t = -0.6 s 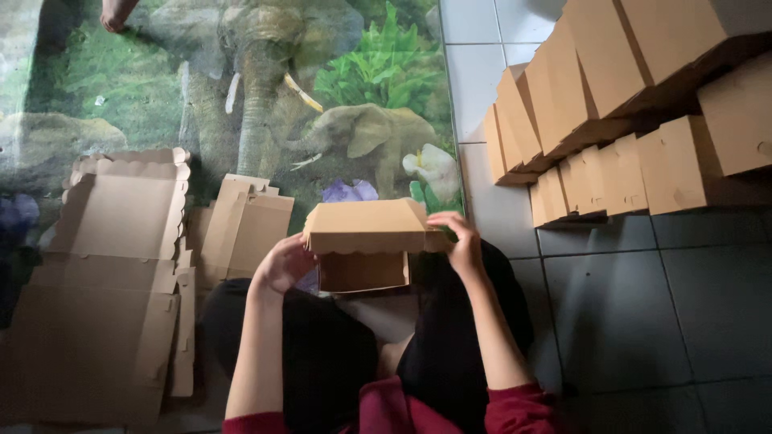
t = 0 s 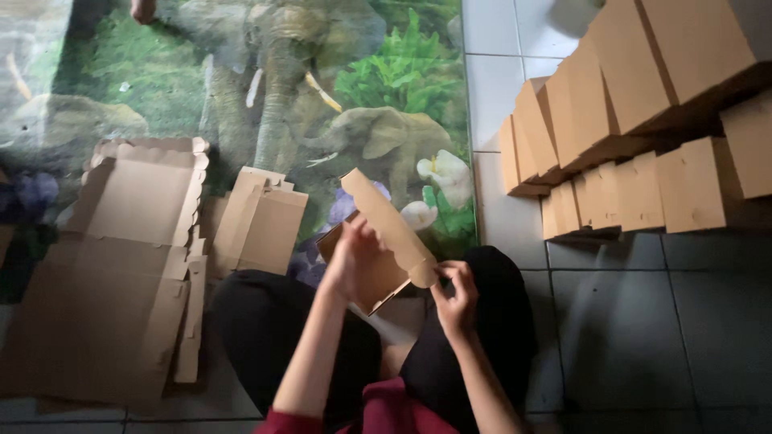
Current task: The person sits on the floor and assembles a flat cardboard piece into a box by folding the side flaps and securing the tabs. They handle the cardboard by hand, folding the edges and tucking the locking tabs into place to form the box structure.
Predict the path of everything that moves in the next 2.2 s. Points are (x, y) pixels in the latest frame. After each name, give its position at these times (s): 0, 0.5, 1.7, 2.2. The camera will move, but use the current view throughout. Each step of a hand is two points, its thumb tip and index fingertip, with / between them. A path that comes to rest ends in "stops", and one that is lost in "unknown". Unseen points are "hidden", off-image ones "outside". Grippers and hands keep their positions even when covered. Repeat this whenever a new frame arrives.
brown cardboard box with scalloped lid: (379, 244) (367, 244) stops
left hand: (353, 223)/(375, 213) (399, 288)/(391, 284) (402, 281)/(392, 283) (402, 281)/(398, 284)
right hand: (434, 275)/(436, 274) (406, 289)/(404, 287) (410, 281)/(416, 281) (414, 280)/(419, 282)

